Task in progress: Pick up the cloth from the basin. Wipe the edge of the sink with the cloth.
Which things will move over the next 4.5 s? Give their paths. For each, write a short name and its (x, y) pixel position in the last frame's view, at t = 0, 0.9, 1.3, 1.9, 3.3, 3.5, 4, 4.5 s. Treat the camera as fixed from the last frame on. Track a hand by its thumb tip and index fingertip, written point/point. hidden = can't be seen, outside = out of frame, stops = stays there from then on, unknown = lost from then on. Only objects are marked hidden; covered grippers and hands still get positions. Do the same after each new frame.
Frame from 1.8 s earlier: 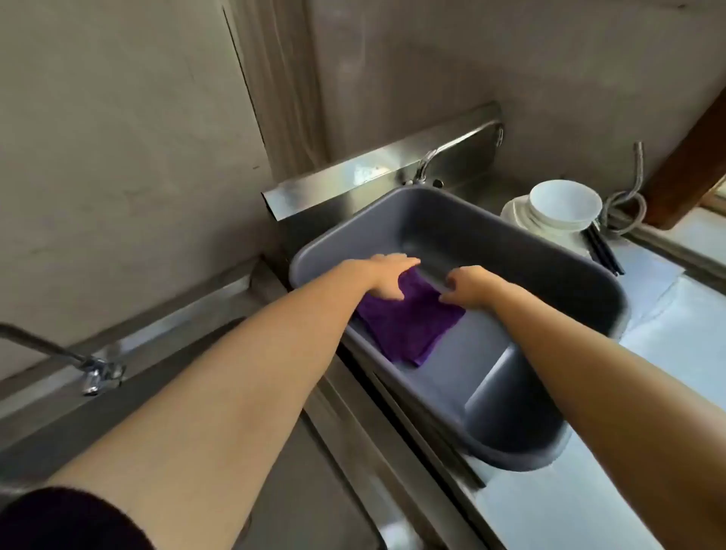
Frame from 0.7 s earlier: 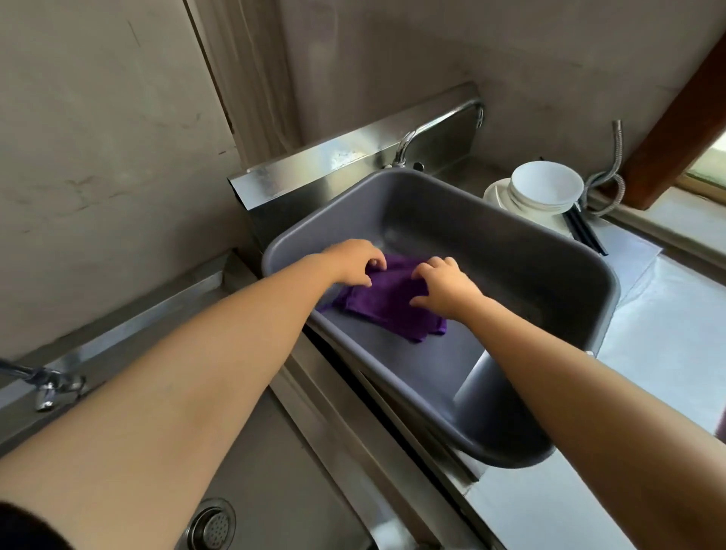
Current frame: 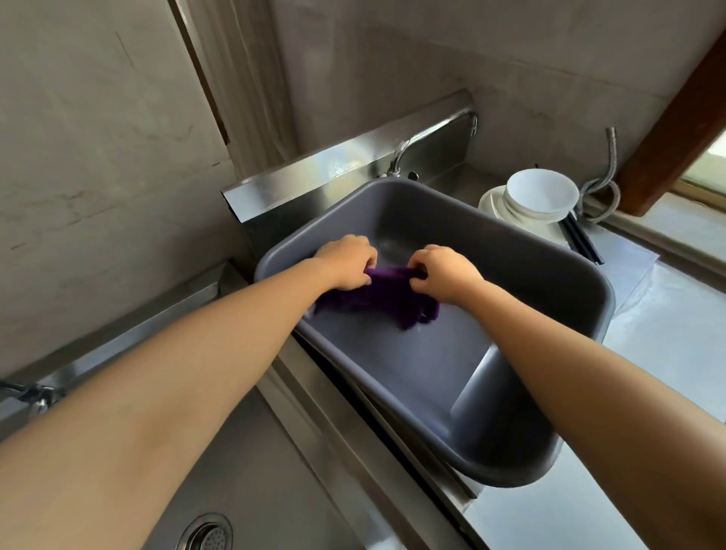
purple cloth: (386, 295) outside outside outside outside outside outside outside
left hand: (372, 278)/(370, 268) outside outside outside outside outside outside outside
right hand: (411, 279)/(409, 267) outside outside outside outside outside outside outside

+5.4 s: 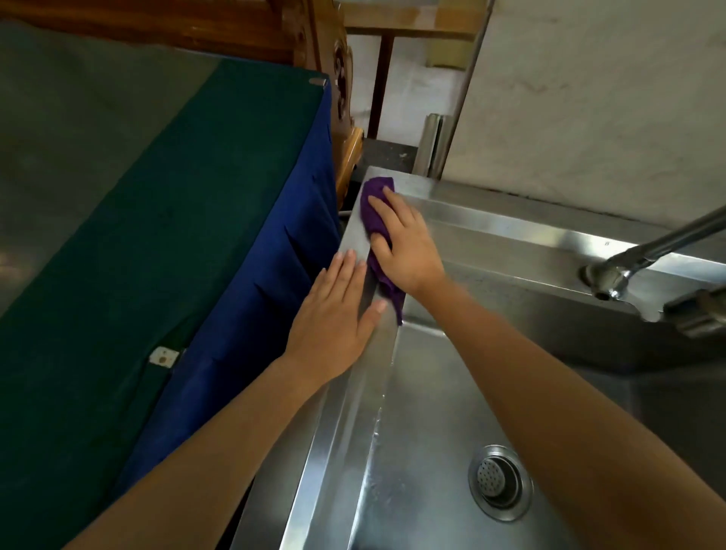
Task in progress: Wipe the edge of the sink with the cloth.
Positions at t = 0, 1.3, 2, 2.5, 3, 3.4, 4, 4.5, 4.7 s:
purple cloth: (380, 232) outside outside outside outside outside outside outside outside
left hand: (385, 301)/(362, 253) outside outside outside outside outside outside outside outside
right hand: (375, 231)/(373, 197) outside outside outside outside outside outside outside outside

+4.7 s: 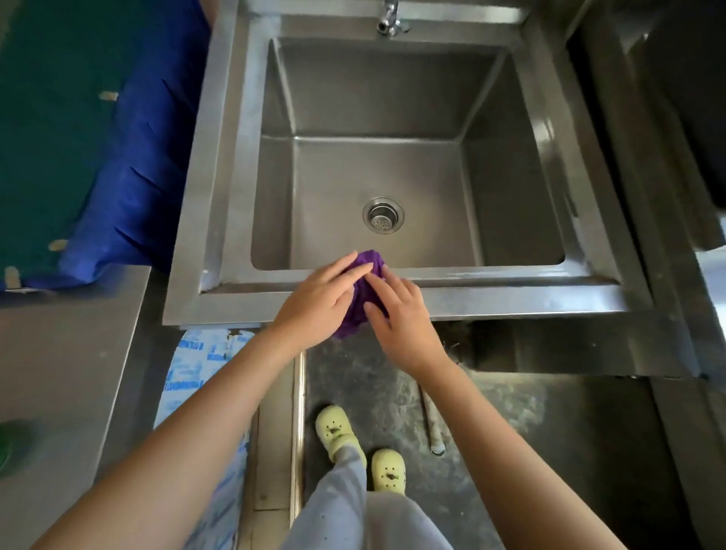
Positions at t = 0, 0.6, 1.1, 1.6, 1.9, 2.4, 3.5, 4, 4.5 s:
purple cloth: (362, 290) (392, 279) (464, 280) (560, 279) (584, 277) (583, 241) (583, 198) (576, 181) (575, 176)
left hand: (354, 285)/(370, 266) (402, 289)/(392, 271) (474, 292)/(464, 275) (572, 283)/(568, 260) (596, 275)/(588, 241) (606, 236)/(606, 199) (599, 189)/(588, 165) (590, 175)/(589, 147) (580, 176)/(579, 148)
right hand: (369, 302)/(367, 274) (474, 311)/(487, 280) (531, 301)/(538, 273) (595, 292)/(603, 265) (611, 287)/(625, 261) (615, 281)/(631, 251) (600, 224)/(614, 206) (591, 203)/(610, 178) (594, 190)/(601, 175)

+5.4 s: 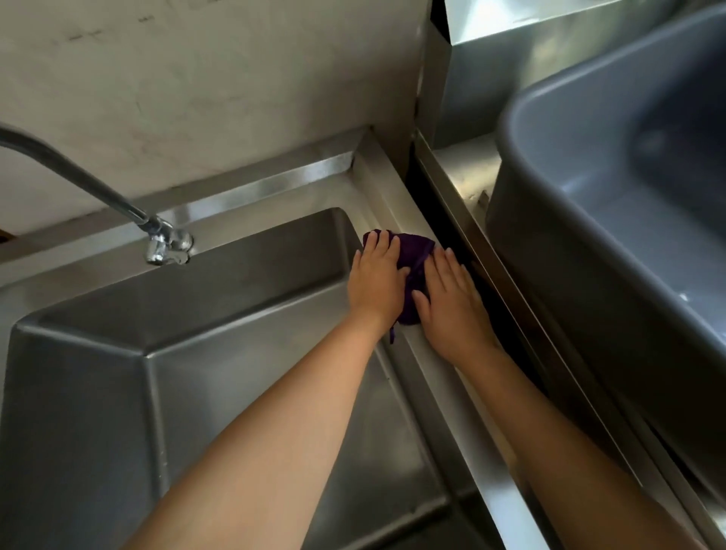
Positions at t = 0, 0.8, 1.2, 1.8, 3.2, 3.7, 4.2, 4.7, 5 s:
purple cloth: (406, 270) (374, 206) (364, 187) (319, 186) (342, 167) (345, 216) (245, 207) (184, 225) (205, 225)
left hand: (403, 262)/(393, 228) (371, 196)/(362, 170) (365, 185)/(357, 162) (237, 267)/(205, 241) (297, 228)/(270, 190) (296, 229)/(270, 190) (242, 286)/(231, 245) (169, 288)/(129, 252) (164, 290)/(122, 251)
right hand: (417, 286)/(430, 246) (379, 214)/(387, 179) (373, 198)/(370, 157) (319, 196)/(327, 172) (333, 166)/(339, 133) (337, 228)/(339, 201) (244, 214)/(235, 186) (176, 219)/(154, 217) (199, 224)/(184, 224)

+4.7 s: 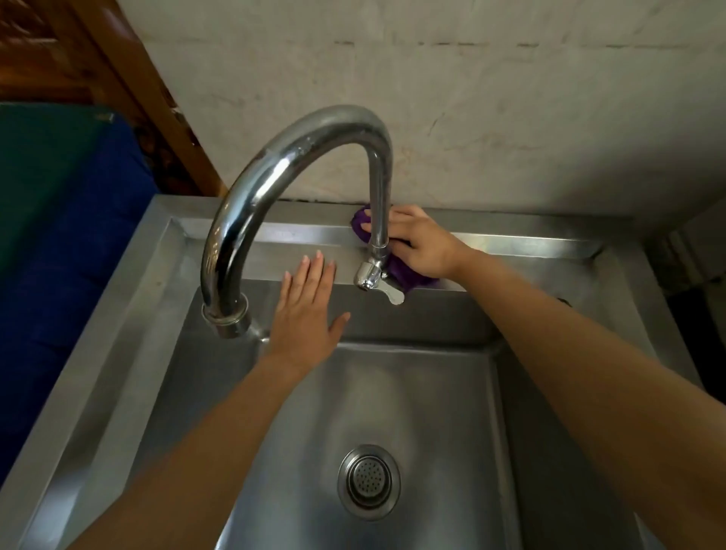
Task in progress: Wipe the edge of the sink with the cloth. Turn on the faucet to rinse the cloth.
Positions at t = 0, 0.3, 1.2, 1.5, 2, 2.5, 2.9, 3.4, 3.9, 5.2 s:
purple cloth: (392, 252) (415, 261) (356, 380) (339, 370) (310, 365) (303, 370) (302, 371) (311, 373) (321, 373) (315, 366)
chrome faucet lever handle: (392, 293) (392, 293) (392, 293) (381, 293) (371, 288) hidden hidden hidden (386, 290) (386, 290)
left hand: (347, 308)/(328, 257) (343, 309)/(327, 256) (350, 349)/(361, 339) (327, 345)/(336, 335) (281, 334)/(305, 330) (271, 342)/(303, 342) (270, 344)/(301, 343) (275, 347)/(304, 340) (306, 360)/(299, 337) (293, 381)/(281, 365)
right hand: (390, 243)/(367, 232) (413, 260)/(390, 249) (392, 331)/(383, 319) (369, 256)/(370, 294) (357, 261)/(364, 287) (356, 271)/(364, 294) (357, 275)/(363, 302) (360, 274)/(366, 304) (341, 365)/(344, 350) (328, 307)/(314, 316)

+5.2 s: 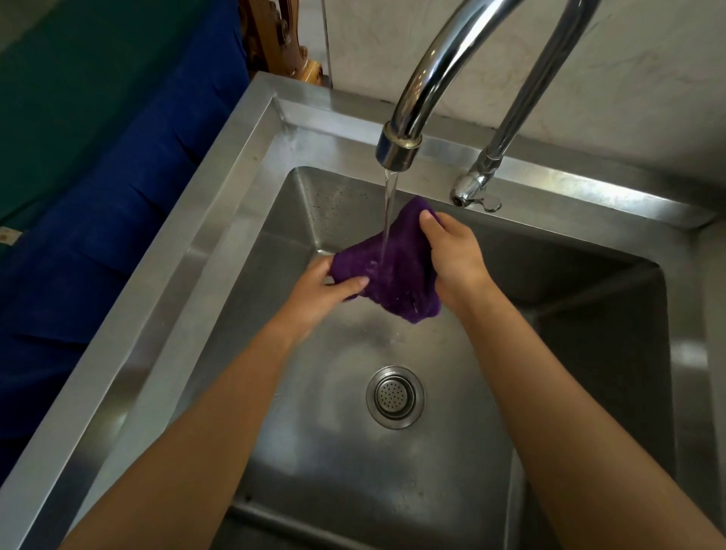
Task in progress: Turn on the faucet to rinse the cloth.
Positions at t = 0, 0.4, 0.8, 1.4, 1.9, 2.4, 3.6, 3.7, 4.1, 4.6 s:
purple cloth: (392, 266) (373, 289) (372, 318) (359, 336) (385, 317) (381, 316) (379, 291) stops
left hand: (365, 278)/(358, 261) (355, 261)/(365, 260) (351, 301)/(357, 296) (342, 293)/(344, 298) (373, 277)/(393, 290) (374, 280)/(390, 291) (353, 269)/(380, 274) (347, 273)/(377, 281) (365, 257)/(385, 261) (366, 262)/(370, 265)
right hand: (421, 211)/(407, 216) (387, 263)/(388, 254) (393, 315)/(387, 304) (364, 323)/(359, 310) (397, 259)/(390, 279) (386, 256)/(385, 279) (406, 260)/(385, 263) (390, 269)/(378, 265) (375, 275)/(381, 250) (389, 259)/(382, 269)

